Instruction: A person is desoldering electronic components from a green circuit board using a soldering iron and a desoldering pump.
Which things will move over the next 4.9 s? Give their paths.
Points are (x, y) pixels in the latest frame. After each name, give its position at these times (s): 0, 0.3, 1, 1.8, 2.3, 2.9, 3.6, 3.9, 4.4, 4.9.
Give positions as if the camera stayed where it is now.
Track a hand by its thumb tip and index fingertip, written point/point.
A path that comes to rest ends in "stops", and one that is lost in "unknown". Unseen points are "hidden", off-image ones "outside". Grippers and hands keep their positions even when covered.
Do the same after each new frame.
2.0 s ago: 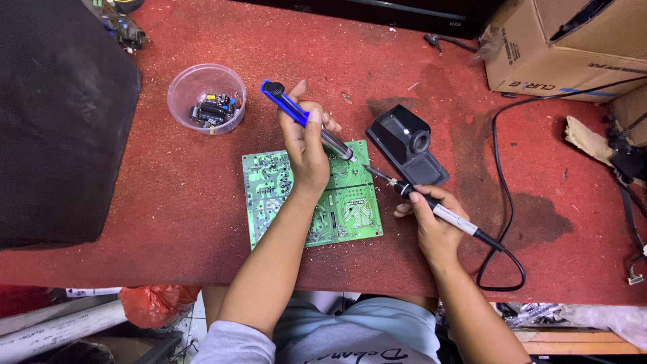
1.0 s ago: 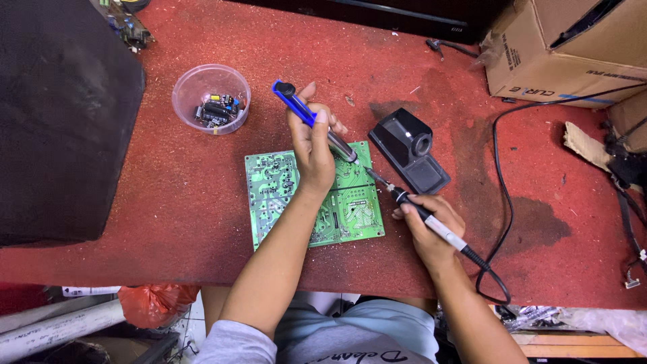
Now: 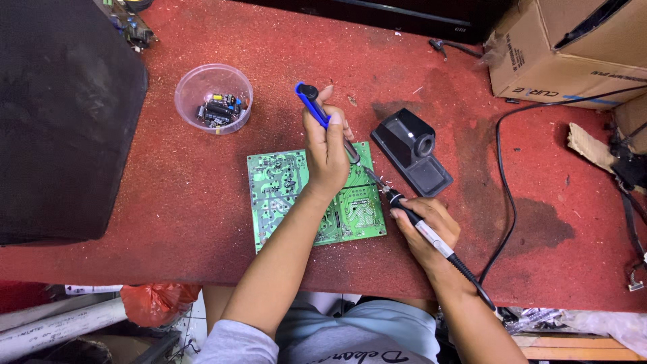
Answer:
white and black soldering iron: (412, 217) (410, 220) (408, 220) (411, 218) (423, 208) (432, 193) (432, 192) (432, 193) (431, 192) (423, 206)
left hand: (334, 117)/(329, 92) (335, 116)/(333, 92) (337, 116)/(336, 94) (339, 115)/(338, 94) (339, 116)/(338, 94) (339, 116)/(340, 94) (340, 117)/(340, 95) (343, 118)/(344, 96) stops
right hand: (395, 207)/(402, 203) (391, 213)/(397, 206) (390, 214)/(396, 206) (393, 210)/(399, 204) (405, 200)/(412, 195) (423, 183)/(422, 180) (425, 183)/(424, 180) (425, 183)/(424, 180) (423, 183)/(423, 180) (400, 198)/(409, 192)

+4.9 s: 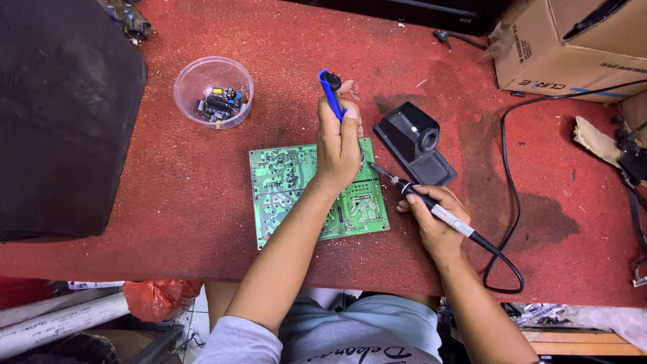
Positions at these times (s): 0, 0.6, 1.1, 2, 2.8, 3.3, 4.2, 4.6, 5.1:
blue and silver desoldering pump: (341, 117) (342, 118) (343, 119) (321, 130) (314, 123) (324, 122) (327, 123) stops
white and black soldering iron: (428, 202) (427, 202) (422, 205) (431, 197) (432, 189) stops
left hand: (348, 110)/(350, 89) (349, 111)/(350, 89) (349, 110)/(351, 89) (290, 107)/(332, 128) (303, 104)/(304, 78) (312, 110)/(319, 84) (315, 111)/(323, 86) (317, 111)/(325, 86) (321, 112)/(327, 87)
right hand: (403, 194)/(413, 188) (404, 194)/(412, 188) (404, 196)/(412, 190) (411, 190)/(416, 184) (422, 180)/(423, 175) (429, 178)/(428, 174) (430, 178)/(429, 174) (428, 180)/(428, 176) (426, 182)/(427, 176)

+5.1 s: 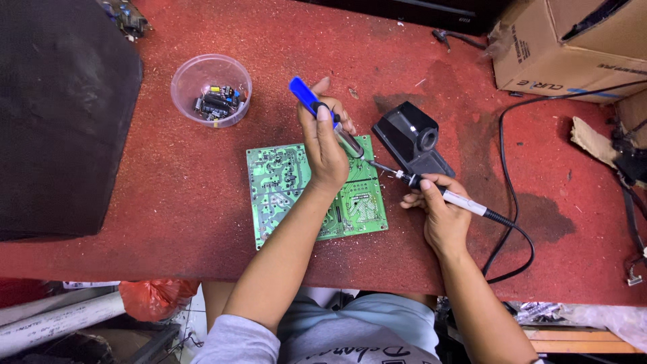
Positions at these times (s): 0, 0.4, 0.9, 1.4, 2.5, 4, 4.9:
blue and silver desoldering pump: (331, 120) (344, 120) (351, 115) (277, 117) (305, 124) (278, 130) (275, 122)
white and black soldering iron: (433, 189) (444, 191) (437, 192) (432, 189) (409, 207) (434, 146) (433, 145)
left hand: (320, 111)/(327, 86) (355, 114)/(346, 88) (361, 111)/(345, 72) (271, 96)/(253, 81) (313, 115)/(308, 89) (262, 100)/(251, 79) (260, 110)/(251, 83)
right hand: (424, 182)/(425, 176) (438, 182)/(439, 177) (427, 185)/(430, 179) (424, 181)/(425, 176) (388, 203)/(397, 195) (429, 128)/(423, 142) (427, 128)/(421, 142)

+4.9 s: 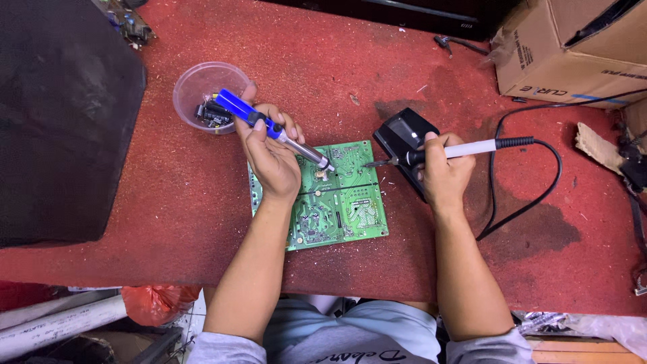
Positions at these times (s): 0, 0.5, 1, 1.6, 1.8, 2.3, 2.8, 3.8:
blue and silver desoldering pump: (275, 131) (277, 132) (279, 131) (279, 130) (284, 128) (280, 119) (273, 135) (272, 136)
white and black soldering iron: (435, 154) (437, 154) (439, 155) (428, 159) (422, 162) (421, 163) (432, 155) (435, 151)
left hand: (260, 120)/(252, 93) (266, 122)/(255, 90) (267, 122)/(258, 91) (271, 123)/(259, 90) (288, 119)/(264, 89) (272, 112)/(261, 85) (229, 126)/(282, 111) (242, 118)/(281, 114)
right hand: (429, 137)/(423, 150) (433, 136)/(427, 149) (437, 137)/(429, 150) (426, 142)/(422, 154) (420, 146)/(418, 160) (418, 146)/(417, 162) (427, 142)/(428, 156) (432, 135)/(425, 147)

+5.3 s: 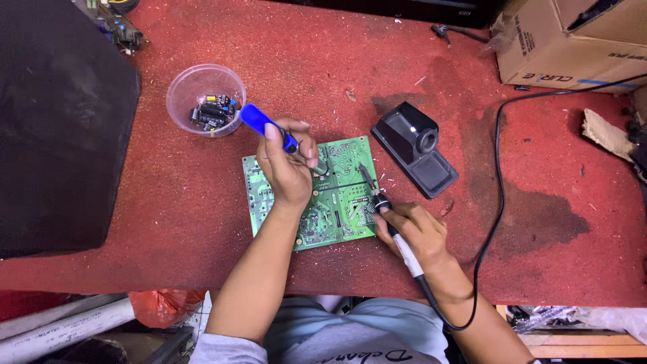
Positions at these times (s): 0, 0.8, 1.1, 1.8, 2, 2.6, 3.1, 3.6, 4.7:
blue and silver desoldering pump: (285, 141) (311, 138) (312, 138) (316, 139) stops
white and black soldering iron: (395, 233) (396, 228) (399, 226) (418, 205) (423, 192) (417, 122) (382, 90) (377, 100) (386, 232)
left hand: (270, 127)/(304, 126) (311, 132)/(336, 134) (313, 132)/(338, 134) (316, 132)/(340, 135) stops
right hand: (379, 214)/(380, 211) (379, 210)/(380, 208) (381, 210)/(382, 207) (406, 186)/(410, 192) (409, 177)/(411, 184) (404, 117)/(407, 130) (368, 90)/(389, 104) (361, 99)/(378, 108) (370, 218)/(373, 212)

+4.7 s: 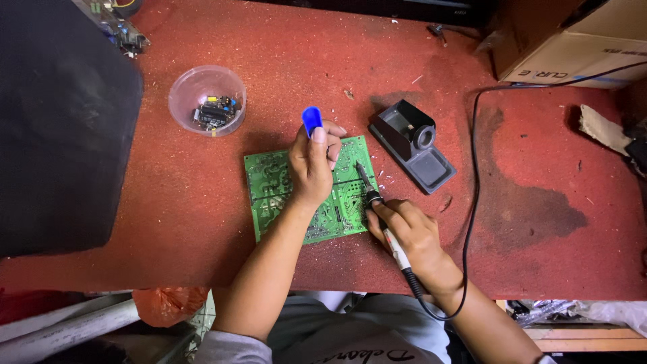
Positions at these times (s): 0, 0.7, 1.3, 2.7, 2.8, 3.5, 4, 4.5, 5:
white and black soldering iron: (385, 225) (388, 222) (416, 190) (425, 178) (415, 182) (426, 182) (416, 191) (417, 184) (425, 183)
right hand: (369, 212)/(372, 206) (374, 209)/(376, 204) (402, 184)/(404, 181) (412, 167)/(412, 170) (398, 175)/(401, 174) (408, 173)/(411, 174) (402, 185)/(405, 184) (400, 178)/(404, 177) (408, 177)/(410, 176)

